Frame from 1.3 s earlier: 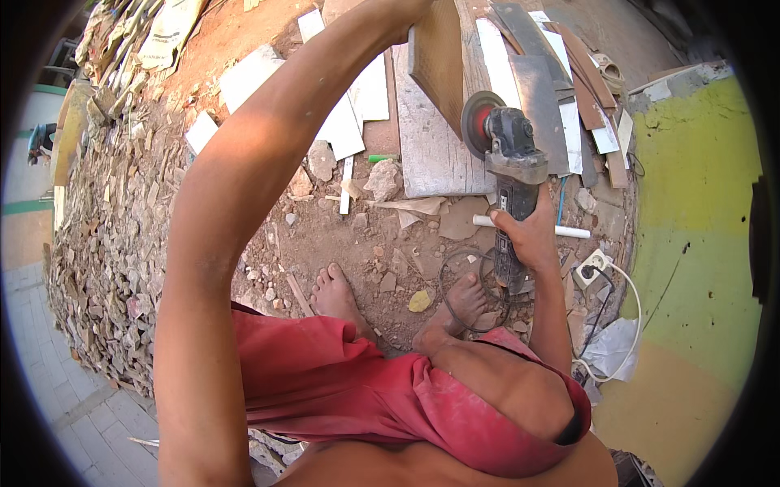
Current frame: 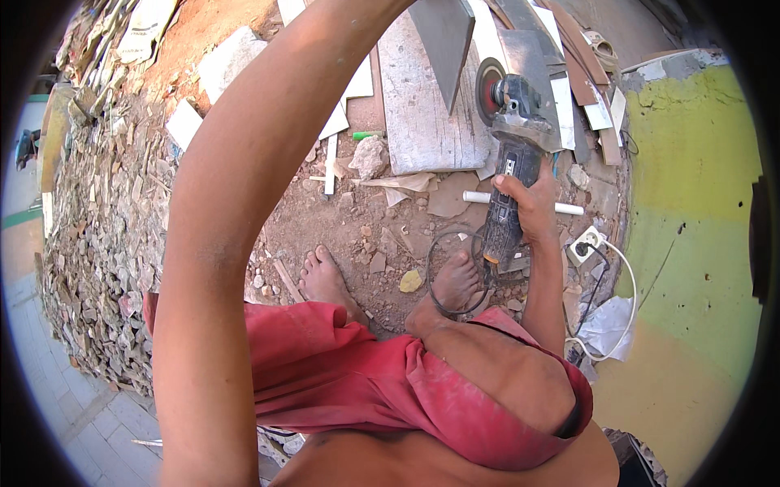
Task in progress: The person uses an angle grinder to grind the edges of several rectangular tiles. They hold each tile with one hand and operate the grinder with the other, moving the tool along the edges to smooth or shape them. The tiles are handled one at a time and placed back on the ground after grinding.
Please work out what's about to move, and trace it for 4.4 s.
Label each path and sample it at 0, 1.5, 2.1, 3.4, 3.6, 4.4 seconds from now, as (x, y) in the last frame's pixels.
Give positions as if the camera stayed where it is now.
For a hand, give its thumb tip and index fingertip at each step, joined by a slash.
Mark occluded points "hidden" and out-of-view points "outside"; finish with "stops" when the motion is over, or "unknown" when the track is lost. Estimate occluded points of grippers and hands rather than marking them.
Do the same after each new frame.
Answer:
dark square tile with tan back: (444, 43) (403, 6) (402, 7) (398, 8) stops
corded angle grinder: (516, 164) (494, 133) (494, 135) (490, 136) (489, 133) (487, 127)
right hand: (501, 176)/(514, 152) (480, 154)/(500, 110) (478, 156)/(498, 112) (476, 155)/(494, 113) (475, 154)/(494, 112) (472, 148)/(491, 110)

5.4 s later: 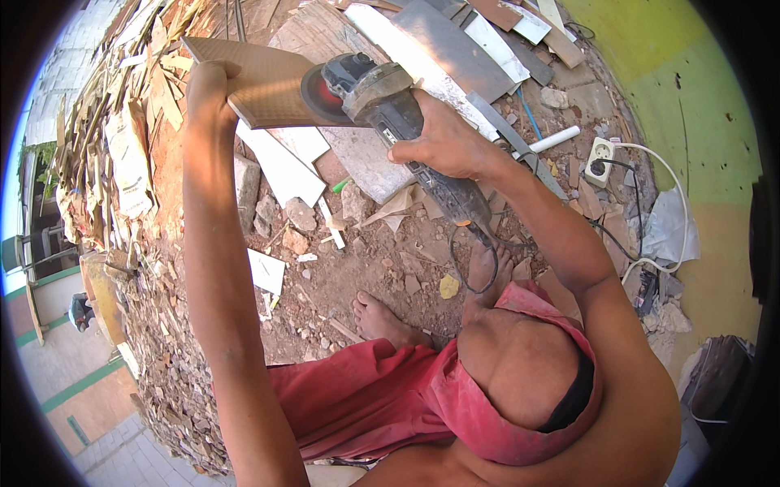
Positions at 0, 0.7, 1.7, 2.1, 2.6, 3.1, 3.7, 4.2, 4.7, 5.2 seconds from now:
corded angle grinder: (399, 121) (402, 125) (396, 125) (394, 124) (393, 120) (388, 119) (389, 120) (398, 129) (394, 135) (398, 140)
left hand: (232, 67)/(232, 59) (231, 69)/(231, 61) (230, 76)/(230, 67) stops
right hand: (397, 155)/(404, 112) (399, 157)/(396, 107) (393, 158)/(396, 111) (390, 156)/(399, 111) (387, 153)/(394, 111) (384, 150)/(393, 105) (386, 152)/(394, 109) (393, 164)/(390, 112) (387, 171)/(389, 121) (390, 176)/(388, 129)

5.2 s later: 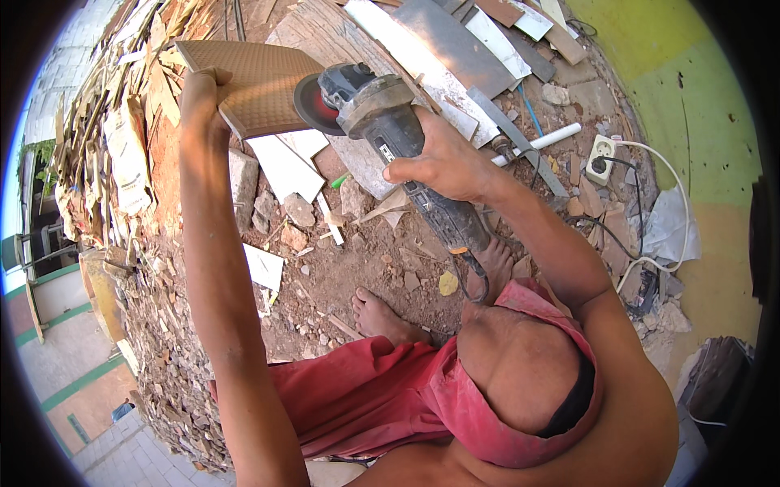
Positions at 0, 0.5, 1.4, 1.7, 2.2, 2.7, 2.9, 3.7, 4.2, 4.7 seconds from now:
right hand: (389, 172)/(387, 123) (398, 161)/(400, 115) (391, 158)/(398, 114) (391, 155)/(398, 113) (387, 156)/(396, 113) (383, 160)/(394, 118) (382, 161)/(394, 119) (383, 163)/(392, 121) (389, 158)/(399, 116) (390, 156)/(399, 112)

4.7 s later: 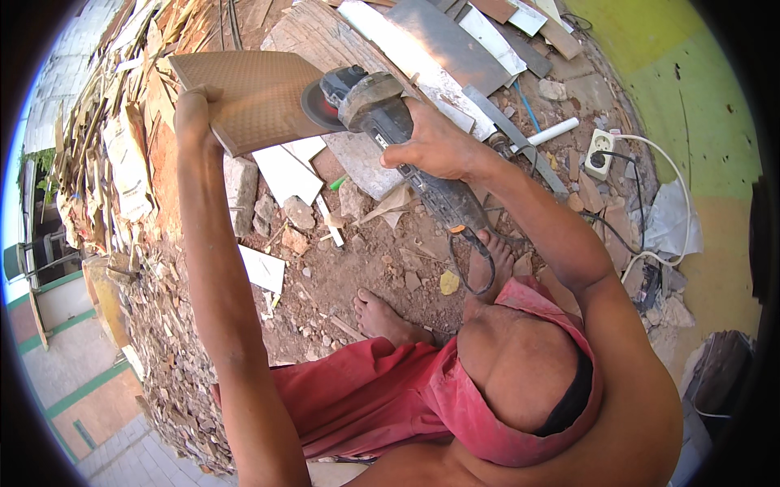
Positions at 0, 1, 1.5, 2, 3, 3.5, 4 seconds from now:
dark square tile with tan back: (256, 97) (321, 58) (287, 20) (245, 71) (246, 111) (245, 128) (242, 145)
corded angle grinder: (390, 125) (495, 104) (516, 88) (532, 75) (421, 50) (370, 59) (307, 72)
left hand: (216, 92)/(219, 81) (295, 22)/outside (226, 23)/(227, 18) (144, 82)/(158, 68) (141, 109)/(160, 101) (139, 139)/(157, 129) (142, 153)/(164, 145)
right hand: (385, 157)/(393, 114) (479, 115)/(485, 99) (499, 103)/(505, 86) (514, 89)/(522, 63) (411, 86)/(435, 23) (368, 97)/(384, 24) (317, 108)/(322, 32)

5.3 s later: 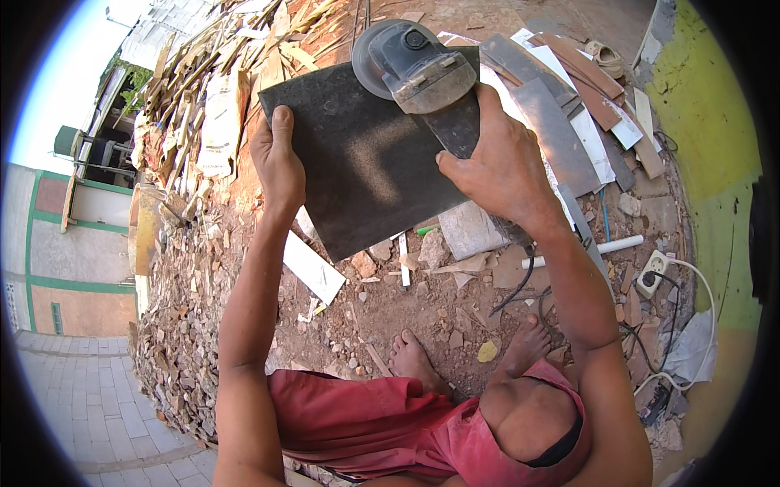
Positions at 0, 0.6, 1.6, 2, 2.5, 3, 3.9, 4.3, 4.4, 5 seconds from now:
dark square tile with tan back: (372, 149) (373, 148) (394, 132) (405, 129) (405, 130) (403, 129) (402, 130) (402, 132) (402, 132) (405, 167)
corded angle grinder: (452, 122) (454, 122) (530, 127) (527, 126) (519, 130) (517, 132) (515, 135) (552, 137) (563, 138) (562, 192)
left hand: (279, 107)/(302, 107) (280, 106)/(301, 107) (338, 44)/(353, 63) (358, 35)/(371, 53) (361, 33)/(372, 53) (362, 33)/(373, 49) (363, 34)/(374, 46) (337, 74)/(340, 92) (330, 73)/(332, 95) (421, 79)/(398, 92)
right hand: (451, 155)/(475, 95) (454, 155)/(477, 94) (516, 159)/(546, 101) (518, 153)/(548, 103) (510, 158)/(538, 108) (509, 159)/(538, 109) (510, 163)/(536, 110) (540, 164)/(569, 115) (548, 163)/(578, 117) (557, 213)/(578, 164)

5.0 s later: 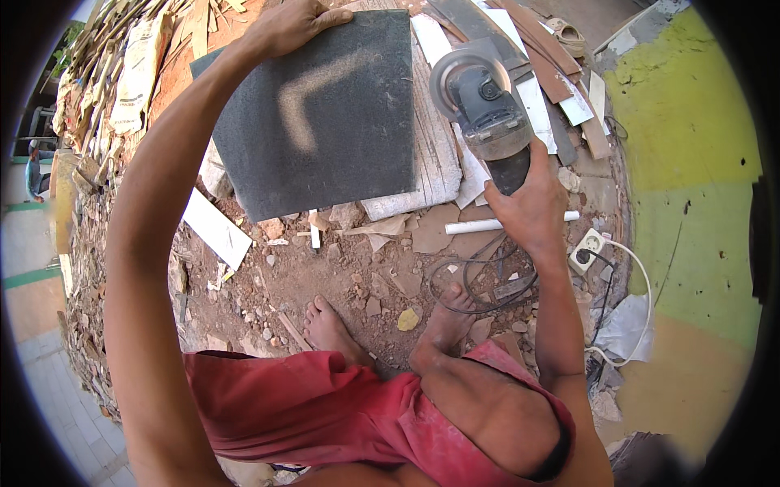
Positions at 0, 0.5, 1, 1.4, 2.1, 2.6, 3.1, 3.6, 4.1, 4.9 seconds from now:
dark square tile with tan back: (319, 116) (322, 109) (313, 115) (312, 122) (316, 126) (315, 124) (316, 125) (305, 126) (306, 125) (312, 117)
corded angle grinder: (503, 158) (500, 152) (484, 176) (483, 180) (486, 182) (486, 182) (488, 182) (481, 178) (481, 177) (492, 180)
left hand: (353, 17)/(323, 32) (375, 10)/(337, 22) (390, 7)/(339, 13) (398, 7)/(343, 12) (406, 6)/(346, 9) stops
right hand: (494, 180)/(526, 131) (500, 171)/(520, 124) (479, 203)/(501, 156) (475, 208)/(497, 165) (468, 211)/(487, 166) (469, 210)/(488, 167) (470, 209)/(490, 167) (471, 207)/(495, 166) (472, 206)/(499, 162) (479, 207)/(507, 160)

